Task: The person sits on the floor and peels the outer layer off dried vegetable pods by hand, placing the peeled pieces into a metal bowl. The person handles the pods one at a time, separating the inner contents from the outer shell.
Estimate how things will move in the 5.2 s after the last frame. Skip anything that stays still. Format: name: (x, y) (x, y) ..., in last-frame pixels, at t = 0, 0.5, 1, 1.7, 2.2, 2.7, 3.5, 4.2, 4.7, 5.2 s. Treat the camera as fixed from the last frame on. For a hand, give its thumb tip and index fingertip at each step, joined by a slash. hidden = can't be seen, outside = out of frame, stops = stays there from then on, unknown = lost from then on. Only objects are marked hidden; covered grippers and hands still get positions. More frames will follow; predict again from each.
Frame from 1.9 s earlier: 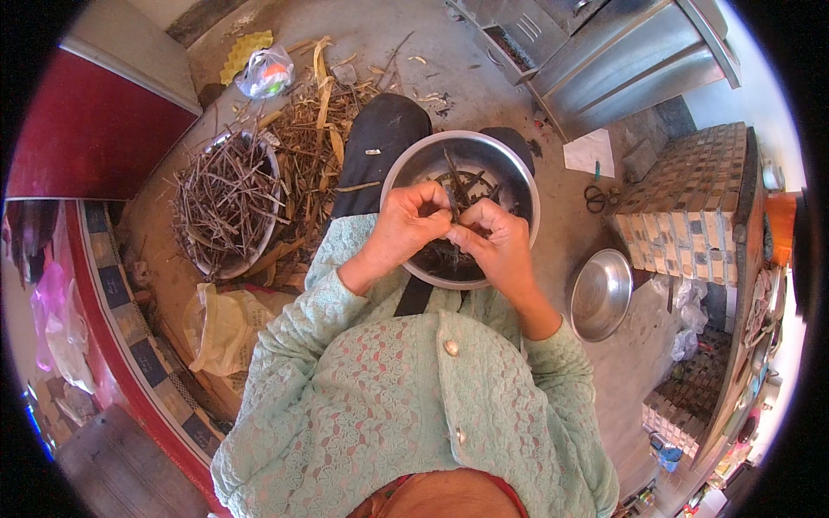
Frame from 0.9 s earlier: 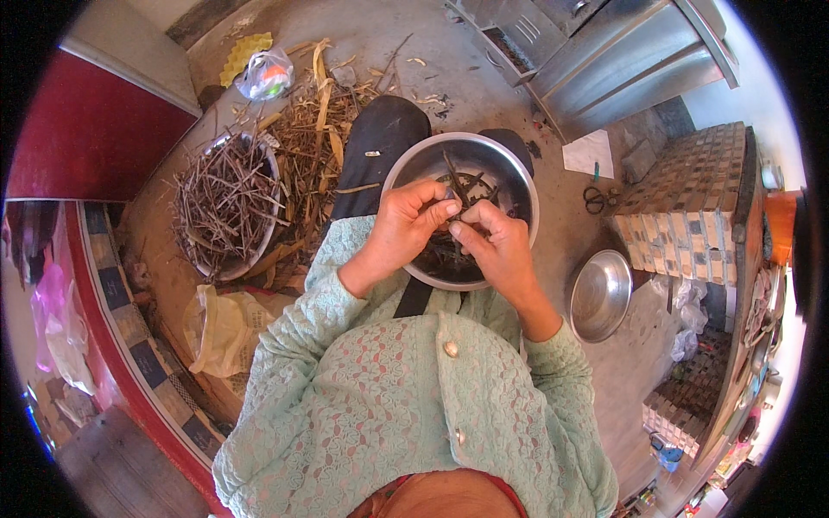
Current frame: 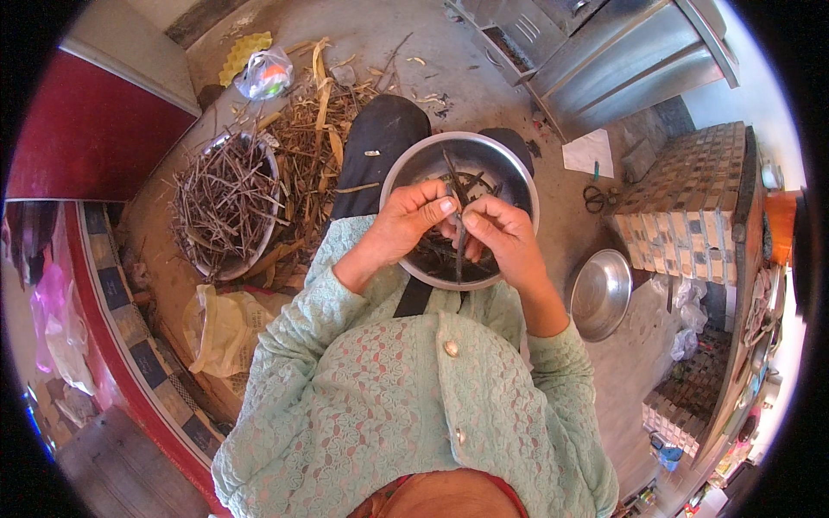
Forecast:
dark dried bean pod: (460, 243) (463, 230) (461, 232) (463, 234) (456, 232) (456, 218) (458, 216) (459, 217) (457, 219) (460, 236)
left hand: (452, 200)/(451, 216) (458, 222)/(459, 214) (466, 226)/(461, 229) (464, 224)/(460, 229) (452, 202)/(450, 208) (453, 206)/(448, 212) (454, 208)/(446, 214) (454, 212)/(445, 214) (453, 209)/(445, 214) (465, 228)/(456, 231)
right hand: (468, 216)/(464, 226) (476, 202)/(475, 211) (475, 204)/(472, 212) (479, 202)/(475, 213) (461, 221)/(464, 217) (458, 223)/(459, 219) (454, 223)/(462, 224) (454, 223)/(463, 226) (456, 221)/(461, 220) (469, 214)/(469, 213)

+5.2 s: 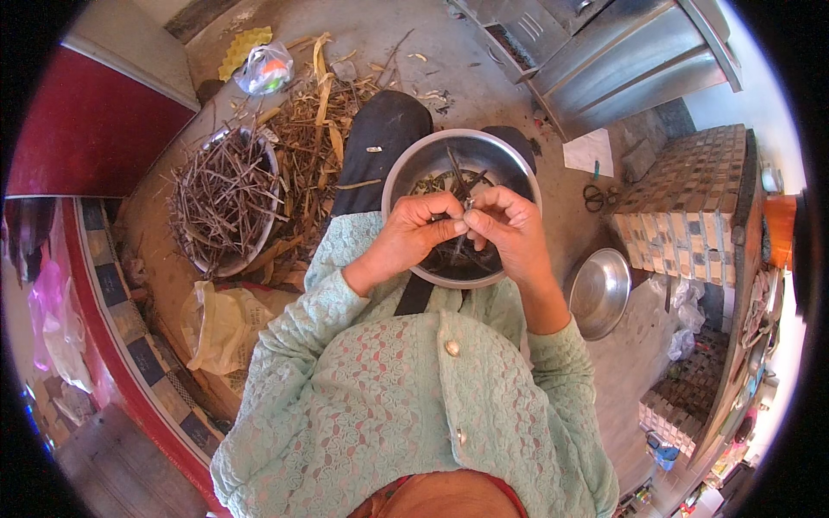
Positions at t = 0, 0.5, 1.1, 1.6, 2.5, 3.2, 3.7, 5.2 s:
dark dried bean pod: (462, 234) (464, 237) (476, 206) (470, 213) (470, 208) (465, 206) stops
left hand: (467, 226)/(459, 229) (469, 226)/(460, 229) (466, 218)/(461, 217) (470, 229)/(469, 221) (465, 215)/(458, 222) (466, 218)/(458, 211) (462, 216)/(453, 213) (456, 208)/(458, 216)
right hand: (472, 212)/(472, 211) (474, 206)/(471, 201) (495, 197)/(494, 188) (482, 202)/(484, 199) (483, 200)/(486, 204) (473, 210)/(476, 206) (474, 206)/(474, 208) (470, 205)/(461, 203)

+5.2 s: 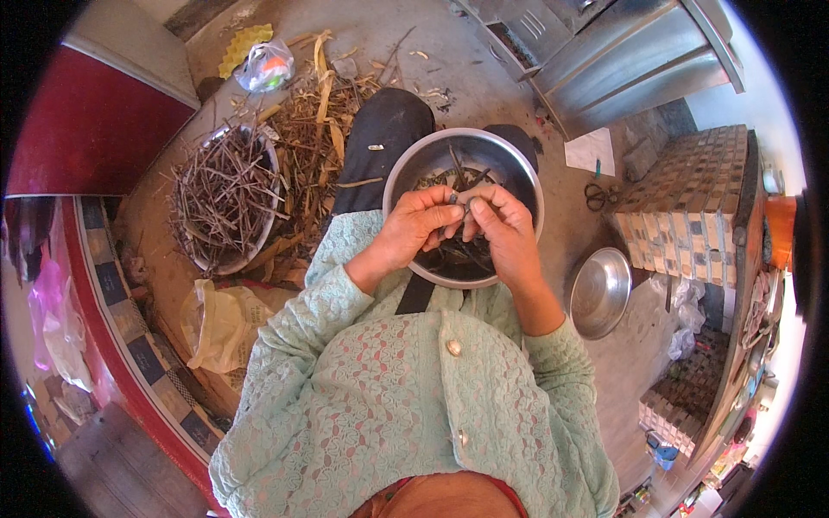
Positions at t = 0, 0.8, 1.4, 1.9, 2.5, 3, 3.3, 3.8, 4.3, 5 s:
dark dried bean pod: (464, 207) (456, 215) (451, 220) (460, 216) (460, 218) (460, 215) (461, 209) (461, 208) (463, 206) (473, 223)
left hand: (458, 206)/(460, 215) (453, 206)/(457, 212) (450, 209)/(459, 211) (454, 208)/(461, 211) (458, 211)/(462, 219) (458, 210)/(460, 220) (462, 211)/(466, 220) (469, 231)/(475, 223) (465, 219)/(468, 221) (467, 233)/(467, 243)
right hand: (473, 204)/(464, 202) (463, 216)/(465, 198) (462, 222)/(465, 200) (468, 219)/(473, 197) (469, 221)/(468, 209) (486, 208)/(484, 194) (477, 214)/(475, 199) (469, 199)/(479, 182) (477, 200)/(481, 199) (471, 222)/(478, 216)

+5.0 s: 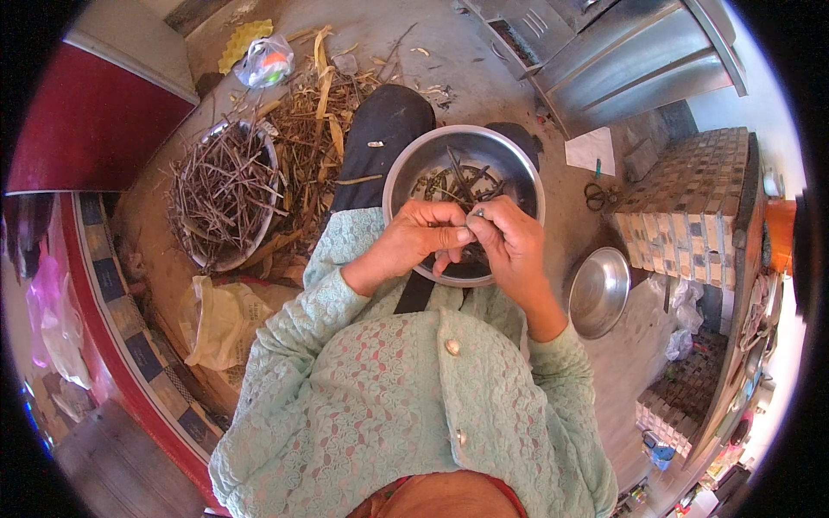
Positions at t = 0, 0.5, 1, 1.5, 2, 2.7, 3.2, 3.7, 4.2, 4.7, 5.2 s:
dark dried bean pod: (474, 221) (480, 221) (474, 221) (466, 224) (473, 211) (471, 208) (469, 208) (465, 200) (466, 207) (463, 209) (458, 205)
left hand: (468, 232)/(468, 242) (474, 234)/(470, 240) (477, 228)/(476, 225) (471, 229)/(462, 231) (470, 222)/(473, 218) (467, 220)/(466, 220) (465, 218)/(458, 220) (459, 202)/(467, 210) (458, 218)/(467, 220) (448, 219)/(458, 218) (452, 197)/(461, 202)
right hand: (472, 220)/(479, 214) (479, 220)/(487, 215) (477, 218)/(493, 218) (470, 221)/(489, 225) (475, 214)/(482, 211) (473, 209)/(475, 221) (474, 209)/(475, 225) (498, 201)/(494, 210) (467, 215)/(479, 217) (481, 198)/(482, 203) (441, 179)/(431, 176)

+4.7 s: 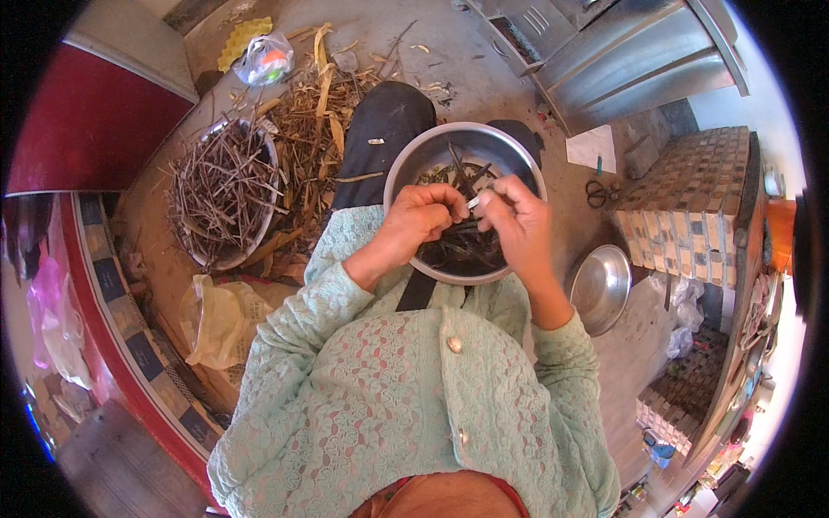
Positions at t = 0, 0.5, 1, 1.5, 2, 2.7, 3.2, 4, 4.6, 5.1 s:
left hand: (450, 217)/(460, 216) (455, 195)/(463, 200) (451, 188)/(464, 187) (467, 212)/(469, 208) (469, 217)/(465, 214) (470, 218)/(466, 215) (466, 215)/(466, 218) (468, 206)/(464, 208) (457, 192)/(460, 200) (464, 201)/(460, 202)
right hand: (483, 196)/(485, 201) (444, 177)/(434, 175) (470, 203)/(471, 184) (478, 202)/(477, 193) (478, 206)/(482, 202) (473, 206)/(481, 209) (476, 209)/(481, 211) (471, 216)/(482, 208) stops

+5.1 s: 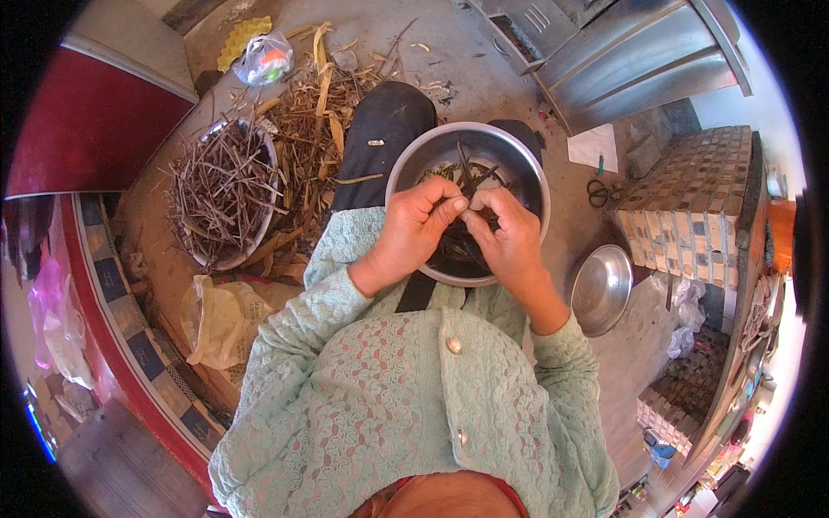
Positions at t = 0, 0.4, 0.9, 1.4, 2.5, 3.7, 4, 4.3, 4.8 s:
right hand: (467, 215)/(480, 205) (471, 218)/(481, 209) (467, 218)/(477, 211) (466, 218)/(479, 211) (462, 221)/(475, 213) (485, 211)/(484, 211) (496, 206)/(488, 206) stops

